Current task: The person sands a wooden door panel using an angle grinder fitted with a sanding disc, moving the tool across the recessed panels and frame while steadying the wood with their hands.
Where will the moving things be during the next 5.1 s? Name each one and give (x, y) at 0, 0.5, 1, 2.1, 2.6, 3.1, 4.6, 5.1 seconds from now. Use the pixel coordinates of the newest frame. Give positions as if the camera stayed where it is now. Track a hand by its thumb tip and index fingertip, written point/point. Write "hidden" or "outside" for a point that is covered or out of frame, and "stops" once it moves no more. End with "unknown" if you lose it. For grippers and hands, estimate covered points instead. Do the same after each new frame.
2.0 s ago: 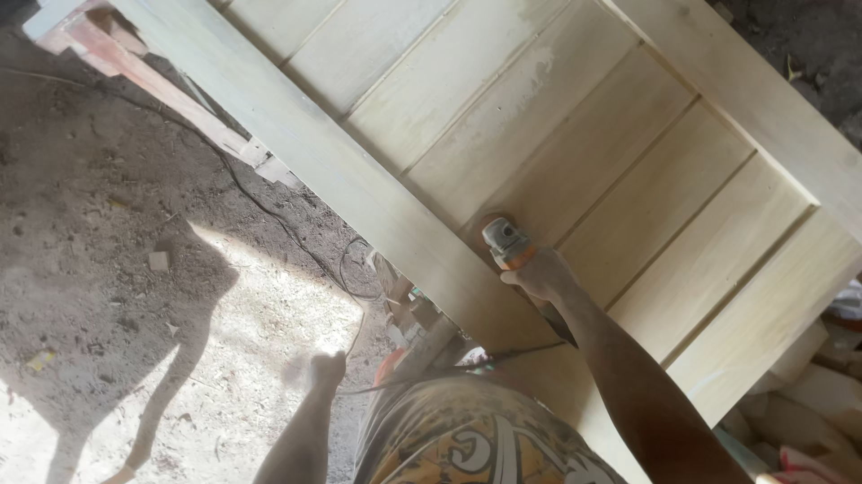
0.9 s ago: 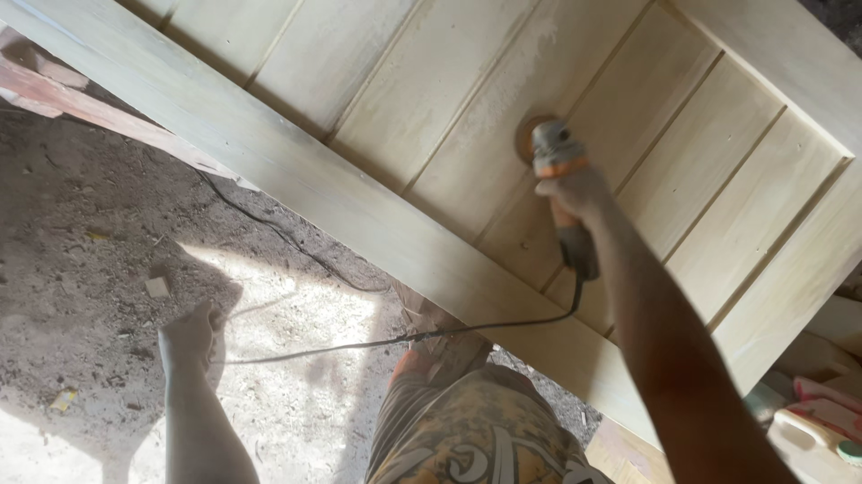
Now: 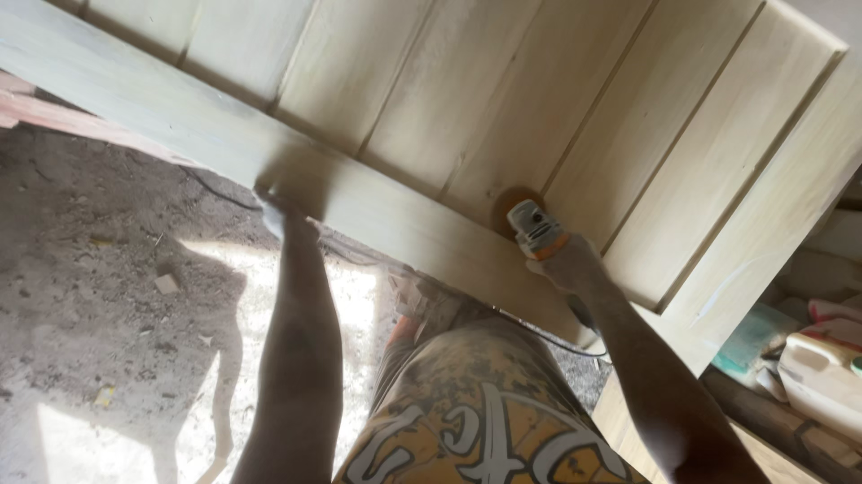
orange and grey angle grinder: (544, 247) (575, 183) (543, 237) (522, 208) (558, 127) (645, 30) (683, 26) (574, 147)
left hand: (258, 190)/(283, 192) (260, 187)/(299, 203) (260, 189)/(301, 198) (262, 189)/(309, 191) (260, 187)/(307, 187) (260, 191)/(304, 190) (262, 185)/(296, 207) (255, 191)/(271, 198)
right hand: (528, 265)/(544, 255) (555, 205)/(571, 194) (525, 256)/(535, 244) (509, 232)/(518, 213) (538, 147)/(552, 131) (611, 37)/(629, 24) (654, 29)/(667, 22) (572, 178)/(566, 152)

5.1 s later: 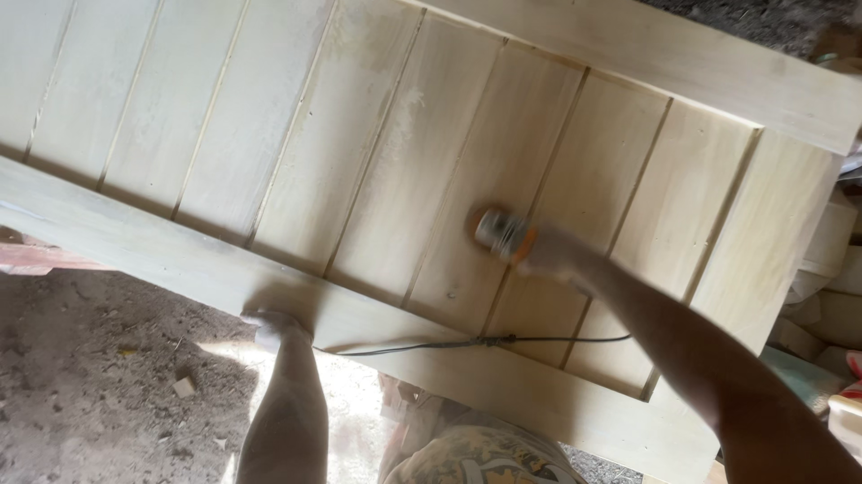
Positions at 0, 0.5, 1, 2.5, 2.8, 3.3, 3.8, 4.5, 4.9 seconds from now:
orange and grey angle grinder: (520, 245) (586, 110) (512, 78) (517, 70) (474, 71) (390, 212) (473, 109) (366, 279) (407, 313)
black power cord: (493, 340) (493, 340) (493, 340) (493, 340) (493, 340) (493, 340) (493, 340) (389, 352) (354, 438)
left hand: (239, 314)/(258, 314) (244, 319)/(272, 323) (239, 314)/(281, 313) (236, 312)/(270, 306) (239, 314)/(277, 309) (244, 315)/(277, 309) (238, 315)/(275, 307) (248, 318)/(278, 313) outside
right hand: (522, 274)/(515, 248) (557, 118)/(566, 109) (489, 94)/(507, 73) (489, 78)/(498, 64) (443, 81)/(453, 67) (403, 234)/(410, 208) (444, 122)/(455, 107) (350, 298)/(371, 276) (384, 328)/(400, 307)

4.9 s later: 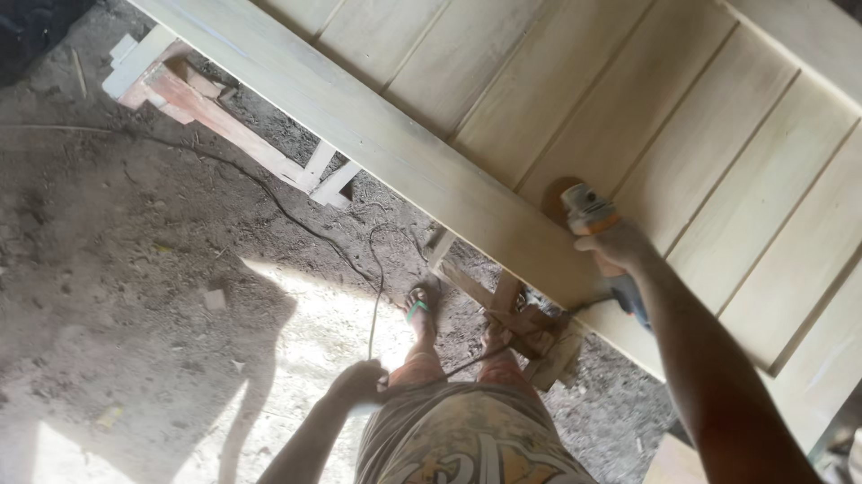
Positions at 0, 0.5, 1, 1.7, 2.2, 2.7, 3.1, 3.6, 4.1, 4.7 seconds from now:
orange and grey angle grinder: (602, 239) (587, 220) (625, 219) (627, 98) (658, 20) (584, 71) (522, 152) (501, 166) (576, 171) (657, 38)
black power cord: (485, 356) (452, 328) (494, 322) (546, 216) (548, 156) (493, 151) (438, 251) (430, 286) (474, 265) (523, 171)
left hand: (403, 391)/(381, 390) (307, 353)/(293, 368) (323, 331)/(306, 345) (350, 211)/(330, 221) (357, 178)/(343, 188) (273, 149)/(259, 169) (250, 213)/(234, 244) (246, 265)/(233, 298) (278, 210)/(268, 239) (330, 179)/(318, 197)
right hand: (576, 248)/(587, 236) (561, 217)/(574, 211) (596, 211)/(605, 210) (606, 98)/(612, 90) (634, 18)/(646, 16) (565, 80)/(574, 79) (506, 162)/(519, 150) (480, 174)/(495, 159) (551, 162)/(562, 155) (632, 33)/(641, 42)

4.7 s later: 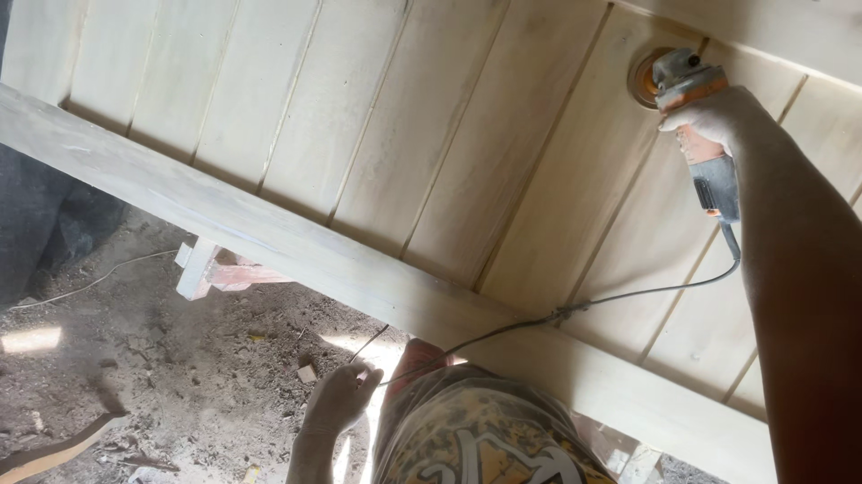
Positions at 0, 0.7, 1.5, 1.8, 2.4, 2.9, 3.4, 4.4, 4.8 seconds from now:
orange and grey angle grinder: (695, 124) (561, 205) (653, 107) (657, 89) (519, 272) (510, 287) (485, 297) (596, 104) (575, 61)
black power cord: (563, 313) (520, 313) (555, 250) (544, 256) (332, 419) (282, 468) (255, 479) (470, 287) (477, 252)
left hand: (377, 371)/(371, 378) (353, 363)/(345, 379) (382, 354)/(378, 358) (364, 366)/(358, 378) (193, 400)/(195, 402) (155, 447)/(164, 449) (131, 469)/(132, 466) (320, 371)/(316, 382) (324, 376)/(322, 382)
right hand: (663, 124)/(676, 126) (558, 238)/(576, 223) (626, 112)/(653, 98) (622, 87)/(630, 83) (502, 289)/(519, 270) (484, 298)/(501, 286) (462, 310)/(480, 297) (570, 104)/(588, 98) (548, 67)/(570, 44)

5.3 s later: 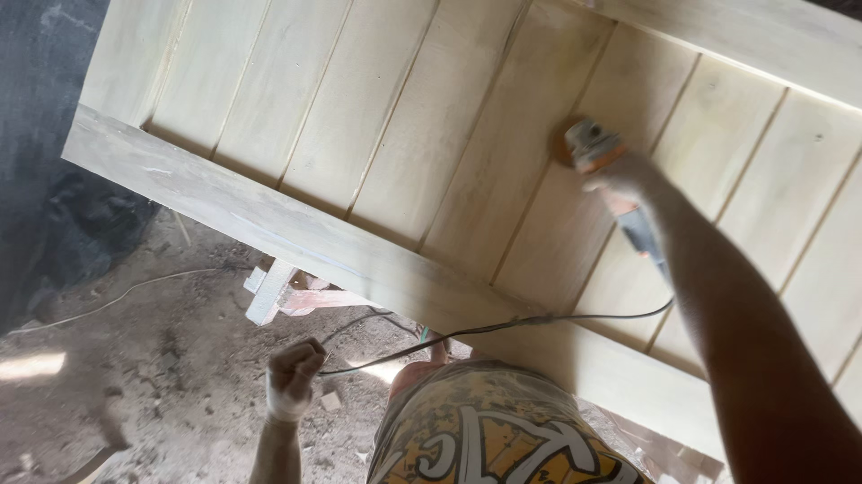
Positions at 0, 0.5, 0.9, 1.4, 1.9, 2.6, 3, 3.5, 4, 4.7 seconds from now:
orange and grey angle grinder: (609, 177) (548, 291) (552, 283) (607, 188) (657, 102) (669, 157) (581, 260) (608, 190) (679, 109) (574, 271)
black power cord: (525, 321) (469, 395) (505, 382) (523, 385) (550, 310) stops
left hand: (320, 356)/(314, 376) (338, 367)/(337, 385) (367, 409)/(363, 420) (361, 369)/(359, 373) (404, 360)/(414, 365) (398, 381)/(404, 391) (390, 402)/(398, 408) (399, 415)/(407, 419) (407, 420)/(410, 419) (282, 271)/(300, 262)
right hand: (587, 193)/(598, 180) (530, 307)/(544, 288) (532, 295)/(548, 285) (583, 194)/(593, 185) (627, 105)/(641, 99) (644, 161)/(647, 151) (560, 273)/(567, 259) (583, 191)/(592, 185) (654, 111)/(656, 101) (560, 295)/(571, 274)

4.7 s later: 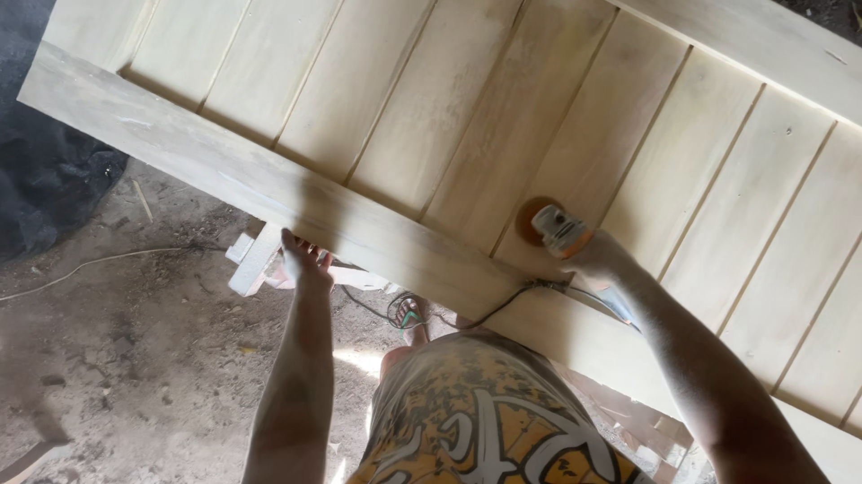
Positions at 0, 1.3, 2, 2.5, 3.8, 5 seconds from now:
orange and grey angle grinder: (574, 247) (663, 76) (666, 144) (598, 248) (529, 247) (630, 53)
left hand: (281, 230)/(297, 224) (291, 228)/(312, 229) (378, 253)/(381, 260) (473, 343)/(474, 326) (269, 175)/(231, 205) (264, 185)/(226, 209)
right hand: (560, 270)/(569, 251) (637, 77)/(662, 69) (642, 150)/(650, 145) (582, 270)/(587, 254) (519, 267)/(522, 242) (602, 56)/(616, 53)

